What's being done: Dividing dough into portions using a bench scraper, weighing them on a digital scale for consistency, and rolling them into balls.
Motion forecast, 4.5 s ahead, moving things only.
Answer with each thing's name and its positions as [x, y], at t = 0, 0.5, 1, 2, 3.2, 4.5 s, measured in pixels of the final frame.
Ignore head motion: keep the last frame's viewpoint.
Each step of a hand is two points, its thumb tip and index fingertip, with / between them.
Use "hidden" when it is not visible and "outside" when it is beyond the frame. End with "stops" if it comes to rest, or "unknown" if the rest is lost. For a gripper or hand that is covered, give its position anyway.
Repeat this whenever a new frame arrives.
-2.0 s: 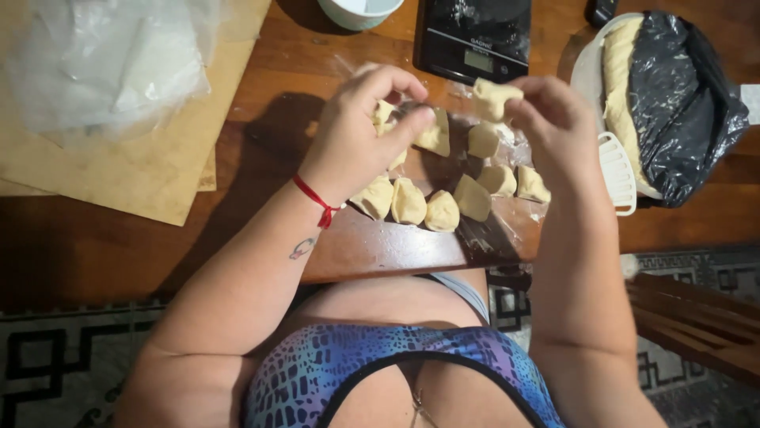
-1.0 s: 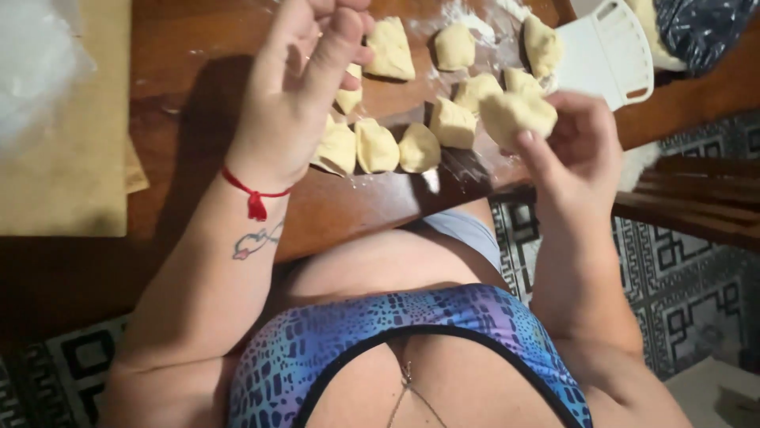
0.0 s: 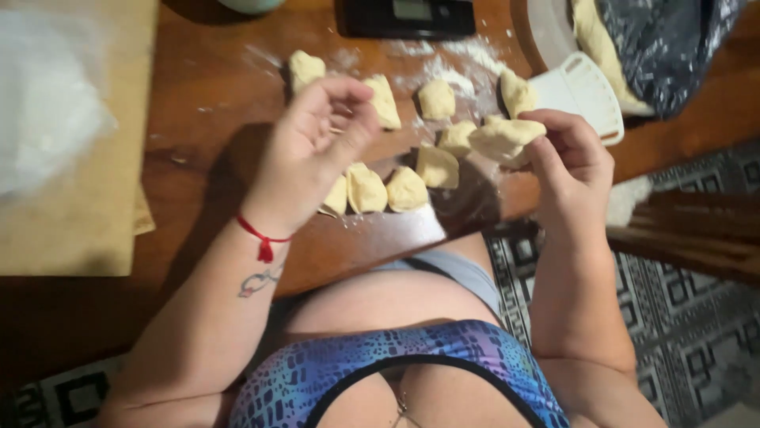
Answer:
pale dough piece: [506, 139] [354, 98] [353, 88] [332, 101] [332, 103] [332, 93]
left hand: [374, 124]/[370, 95] [346, 96]/[339, 67] [324, 77]/[306, 68] [345, 93]/[345, 66] [333, 88]/[330, 46] [347, 97]/[337, 51]
right hand: [533, 138]/[524, 121] [391, 73]/[378, 53] [366, 123]/[381, 68] [338, 123]/[359, 75] [330, 141]/[349, 63] [342, 120]/[354, 83]

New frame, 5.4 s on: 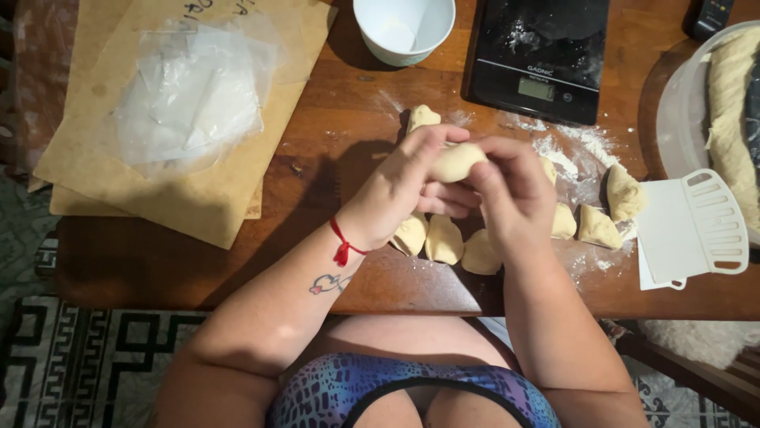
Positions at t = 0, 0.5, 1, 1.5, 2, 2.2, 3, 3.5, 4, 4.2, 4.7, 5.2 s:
pale dough piece: [456, 162] [452, 146] [450, 155] [445, 172] [437, 175] [445, 177] [439, 181] [435, 185] [454, 181] [486, 205] [573, 296] [571, 299]
left hand: [440, 136]/[466, 130] [468, 166]/[458, 118] [452, 140]/[463, 125] [444, 147]/[463, 148] [439, 132]/[467, 139] [459, 157]/[470, 158] [446, 155]/[468, 160] [464, 198]/[470, 120] [411, 206]/[432, 83] [408, 163]/[429, 93] [451, 171]/[450, 132] [459, 170]/[462, 142]
right hand: [480, 164]/[477, 143] [463, 166]/[476, 144] [451, 177]/[462, 147] [453, 189]/[462, 158] [449, 187]/[463, 159] [447, 185]/[464, 153] [439, 193]/[448, 138] [456, 202]/[420, 203] [459, 210]/[465, 153] [486, 235]/[512, 185] [570, 309]/[582, 288] [584, 314]/[579, 284]

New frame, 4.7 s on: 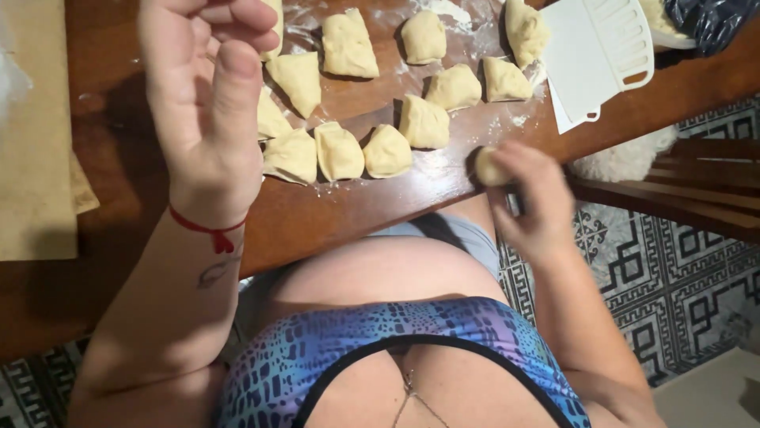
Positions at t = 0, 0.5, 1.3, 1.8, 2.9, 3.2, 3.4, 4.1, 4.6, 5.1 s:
pale dough piece: [490, 166] [490, 171] [504, 124] [510, 144] [535, 137] [527, 120] [529, 141] [499, 128] [491, 132] [487, 139]
left hand: [235, 54]/outside [257, 51]/[266, 8] [283, 45]/[290, 11] [290, 48]/[292, 21] [293, 55]/[302, 38] [297, 55]/[303, 38] [295, 62]/[304, 44] [299, 64]/[310, 51] [300, 62]/[315, 51] [305, 63]/[319, 56]
right hand: [491, 181]/[496, 155] [506, 181]/[493, 152] [503, 125]/[515, 84] [550, 156]/[552, 132] [553, 149]/[547, 124] [531, 128]/[534, 92] [548, 153]/[538, 125] [494, 145]/[508, 98] [483, 146]/[495, 101] [479, 158]/[481, 109]

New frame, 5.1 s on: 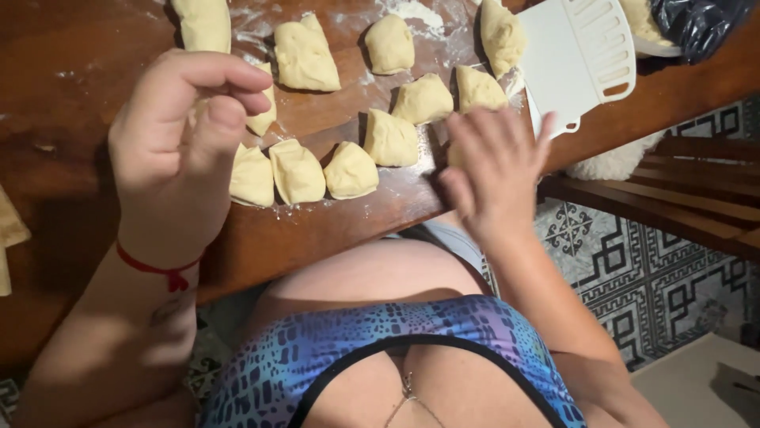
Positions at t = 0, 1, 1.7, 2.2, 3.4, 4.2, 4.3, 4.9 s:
pale dough piece: [424, 100] [424, 100] [424, 100] [419, 101] outside outside outside outside
left hand: [226, 103]/[255, 83] [248, 117]/[272, 101] [248, 112]/[270, 99] [209, 116]/[239, 100] [222, 64]/[218, 24] outside outside outside
right hand: [448, 176]/[452, 122] [492, 171]/[508, 129] [394, 164]/[413, 142] [429, 117]/[426, 75] outside outside outside outside

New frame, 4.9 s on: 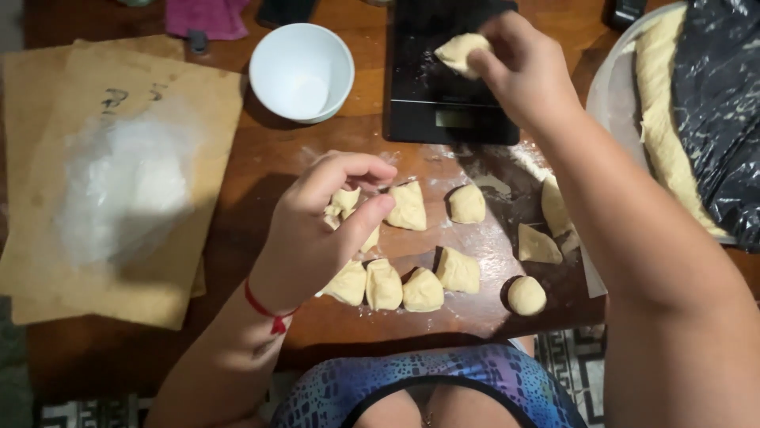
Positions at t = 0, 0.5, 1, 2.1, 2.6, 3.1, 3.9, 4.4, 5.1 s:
pale dough piece: [463, 55] [405, 240] [378, 227] [374, 225] [371, 238] [371, 233] [386, 221] [373, 232] [393, 224]
left hand: [386, 201]/[390, 177] [400, 258]/[401, 212] [362, 222]/[364, 196] [364, 221]/[377, 189] [369, 223]/[386, 198] [370, 221]/[376, 184] [390, 243]/[383, 191] [377, 232]/[390, 200] [384, 240]/[371, 203]
right hand: [476, 59]/[479, 46] [428, 229]/[415, 219] [395, 237]/[400, 210] [372, 257]/[379, 219] [368, 264]/[380, 230] [367, 260]/[385, 223] [397, 249]/[407, 223] [365, 259]/[383, 223] [411, 239]/[421, 212]

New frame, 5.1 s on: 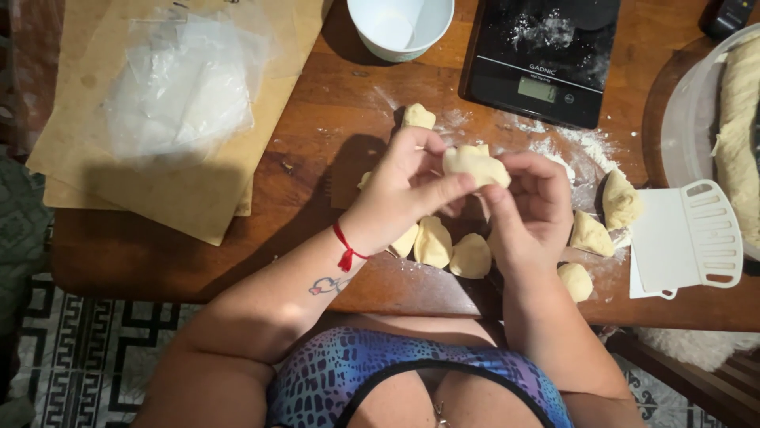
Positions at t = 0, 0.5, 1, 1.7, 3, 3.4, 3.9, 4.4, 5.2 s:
pale dough piece: [475, 168] [451, 172] [451, 179] [470, 161] [447, 176] [441, 192] [434, 187] [442, 198] [458, 186]
left hand: [470, 178]/[453, 144] [459, 171]/[462, 140] [461, 171]/[474, 156] [460, 162]/[456, 136] [457, 164]/[474, 157] [446, 155]/[472, 160] [440, 166]/[470, 160] [459, 227]/[450, 107] [459, 191]/[482, 141]
right hand: [493, 186]/[509, 160] [450, 196]/[490, 164] [448, 199]/[477, 165] [479, 188]/[504, 160] [445, 204]/[466, 172] [446, 204]/[460, 171] [439, 220]/[461, 164] [465, 214]/[428, 188] [464, 210]/[464, 162]

